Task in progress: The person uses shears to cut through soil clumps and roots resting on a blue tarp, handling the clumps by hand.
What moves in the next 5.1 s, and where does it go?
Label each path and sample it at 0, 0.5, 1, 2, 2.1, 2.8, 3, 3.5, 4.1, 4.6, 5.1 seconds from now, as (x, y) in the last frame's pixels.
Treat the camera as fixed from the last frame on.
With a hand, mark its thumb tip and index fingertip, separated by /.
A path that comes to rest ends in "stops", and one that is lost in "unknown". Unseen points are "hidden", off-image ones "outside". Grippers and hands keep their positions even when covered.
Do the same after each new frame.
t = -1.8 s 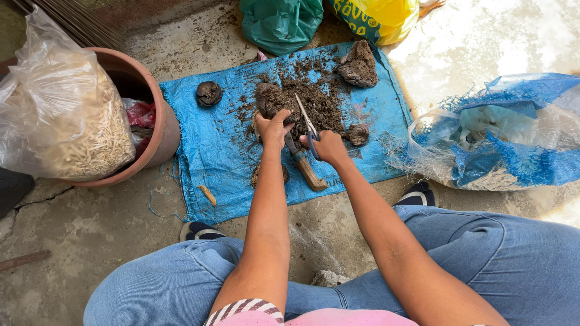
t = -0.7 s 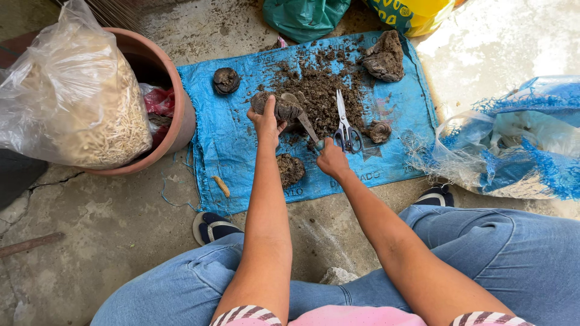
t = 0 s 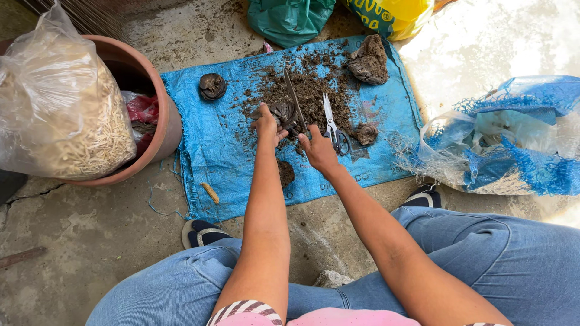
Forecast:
large knife with wooden handle: (302, 120) (303, 118) (303, 127) (300, 135) (297, 135) (304, 124) (298, 129) (292, 135) (294, 132) (297, 128) (304, 125)
round soil-covered bulb with stub: (283, 113) (284, 113) (282, 110) (285, 108) (283, 110) (288, 101) (289, 103) (268, 111) (268, 115) (276, 116) (276, 111)
teardrop-shaped soil clump: (261, 111) (257, 108) (265, 107) (267, 109) (265, 111) (265, 109) (258, 109) (250, 107) (213, 129) stops
left hand: (261, 102)/(255, 125) (261, 99)/(245, 109) (256, 94)/(242, 109) (257, 94)/(245, 107) (259, 94)/(245, 108) (251, 106)/(243, 102) (246, 108)/(241, 102) (243, 108)/(239, 99) (273, 116)/(256, 108) (286, 107)/(265, 111) (284, 105)/(272, 108)
right hand: (300, 135)/(308, 130) (305, 131)/(310, 128) (309, 143)/(315, 139) (307, 151)/(311, 151) (304, 152)/(311, 153) (310, 139)/(319, 139) (307, 146)/(315, 145) (292, 147)/(298, 148) (296, 150)/(303, 145) (298, 146)/(307, 143) (306, 145)/(310, 143)

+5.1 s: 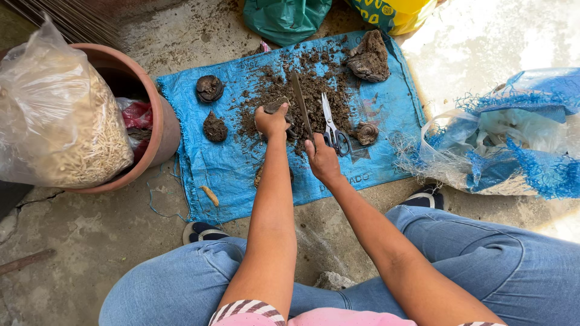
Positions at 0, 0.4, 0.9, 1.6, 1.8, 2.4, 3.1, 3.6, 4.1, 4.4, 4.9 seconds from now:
large knife with wooden handle: (306, 122) (304, 125) (299, 126) (300, 121) (300, 133) (299, 129) (298, 121) (294, 123) (301, 116) (292, 119) (290, 125)
left hand: (286, 102)/(273, 105) (285, 105)/(268, 106) (285, 103)/(272, 108) (282, 105)/(272, 110) (281, 105)/(266, 107) (283, 103)/(273, 107) (272, 113)/(266, 107) stops
right hand: (308, 143)/(313, 140) (303, 144)/(309, 142) (300, 142)/(307, 141) (300, 139)/(306, 141) (302, 148)/(311, 148) (300, 145)/(307, 145) (301, 138)/(306, 136) (298, 135)/(305, 136) (297, 134)/(304, 135) (294, 135)/(301, 134) (292, 140)/(302, 141)

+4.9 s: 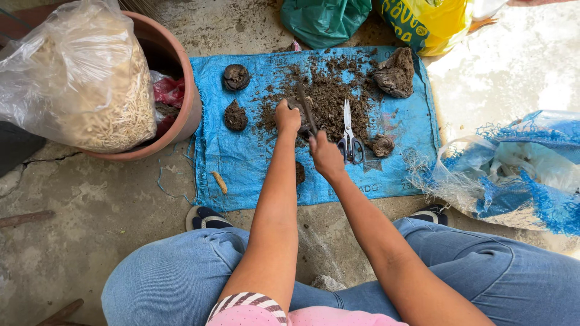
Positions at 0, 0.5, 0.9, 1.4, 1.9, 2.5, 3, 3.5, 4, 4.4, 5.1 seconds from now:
large knife with wooden handle: (311, 122) (315, 120) (318, 130) (315, 136) (318, 125) (311, 116) (311, 128) (309, 126) (311, 128) (311, 124) (312, 123)
left hand: (296, 109)/(291, 105) (295, 109)/(290, 104) (295, 109)/(282, 101) (294, 109)/(280, 99) (296, 110)/(291, 101) (295, 110)/(287, 101) (295, 107)/(284, 98) (290, 112)/(287, 96) (295, 110)/(285, 98) stops
right hand: (311, 137)/(320, 140) (316, 137)/(324, 140) (319, 147)/(326, 148) (315, 149)/(322, 150) (317, 142)/(323, 143) (311, 134)/(319, 135) (309, 144)/(318, 145) (308, 144)/(317, 145) (311, 143)/(319, 146) stops

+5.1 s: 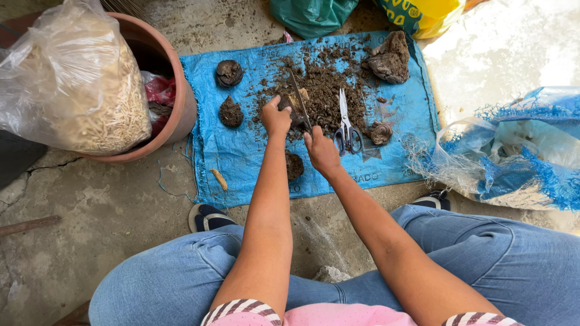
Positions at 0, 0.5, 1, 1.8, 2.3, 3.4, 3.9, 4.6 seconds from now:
large knife with wooden handle: (305, 117) (301, 121) (319, 120) (303, 120) (303, 118) (313, 110) (309, 123) (311, 121)
round soil-covered bulb with stub: (285, 106) (270, 107) (269, 105) (283, 102) (281, 105) (280, 106) (285, 107) (287, 109)
left hand: (289, 109)/(278, 97) (273, 108)/(262, 99) (274, 110)/(260, 102) (290, 110)/(270, 93) (289, 113)/(270, 97) (289, 109)/(270, 100) (294, 114)/(276, 107) (295, 114)/(276, 107)
right hand: (306, 135)/(315, 137) (300, 138)/(310, 139) (319, 132)/(328, 135) (302, 135)/(312, 137) (301, 134)/(311, 136) (312, 127)/(319, 127) (310, 137)/(318, 139) (312, 137)/(322, 139)

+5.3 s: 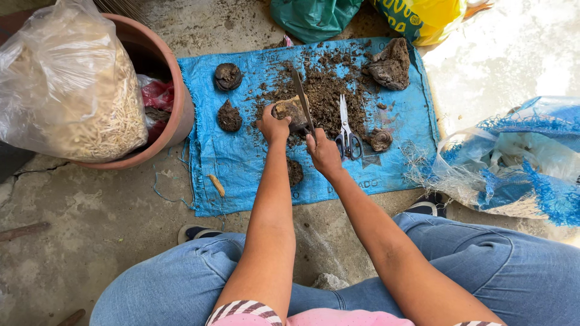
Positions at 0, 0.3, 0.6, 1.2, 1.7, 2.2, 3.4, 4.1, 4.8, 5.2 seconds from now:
blue-handled scissors: (345, 129) (345, 129) (345, 129) (345, 129) (342, 123) (340, 130) (335, 139) (330, 139) stops
large knife with wooden handle: (308, 118) (306, 121) (309, 122) (307, 130) (310, 155) stops
round soil-covered bulb with stub: (284, 111) (285, 111) (285, 112) (283, 113) (284, 107) (303, 106) (309, 107) (303, 107) (301, 113) (302, 114)
left hand: (289, 118)/(272, 106) (289, 118)/(271, 105) (289, 119)/(270, 104) (288, 120)/(269, 105) (290, 110)/(270, 99) (302, 106)/(287, 93) (315, 106)/(297, 94) (309, 106)/(292, 90) (306, 112)/(293, 99) (309, 113)/(296, 100)
right hand: (308, 136)/(316, 137) (307, 137)/(315, 139) (310, 138)/(318, 139) (309, 147)/(317, 148) (333, 135)/(341, 130) (336, 151)/(349, 143) (321, 150)/(335, 159) (318, 144)/(338, 163) (318, 149)/(335, 160) (317, 148)/(331, 159)

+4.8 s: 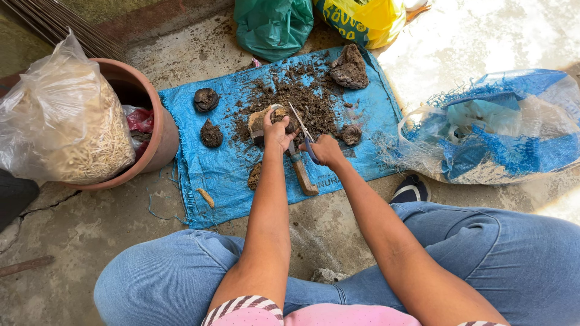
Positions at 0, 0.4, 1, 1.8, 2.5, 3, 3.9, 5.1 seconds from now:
round soil-covered bulb with stub: (283, 120) (284, 121) (278, 122) (277, 115) (271, 113) (274, 117) (273, 111) (275, 117)
left hand: (286, 117)/(274, 109) (289, 118)/(277, 109) (282, 119)/(268, 111) (278, 112)/(265, 102) (272, 111)/(256, 107) (275, 114)/(261, 110) (270, 110)/(258, 110) (276, 116)/(263, 112)
right hand: (300, 147)/(318, 156) (298, 144)/(314, 154) (298, 146)/(320, 151) (291, 141)/(310, 153) (287, 145)/(308, 157) (296, 147)/(313, 151) stops

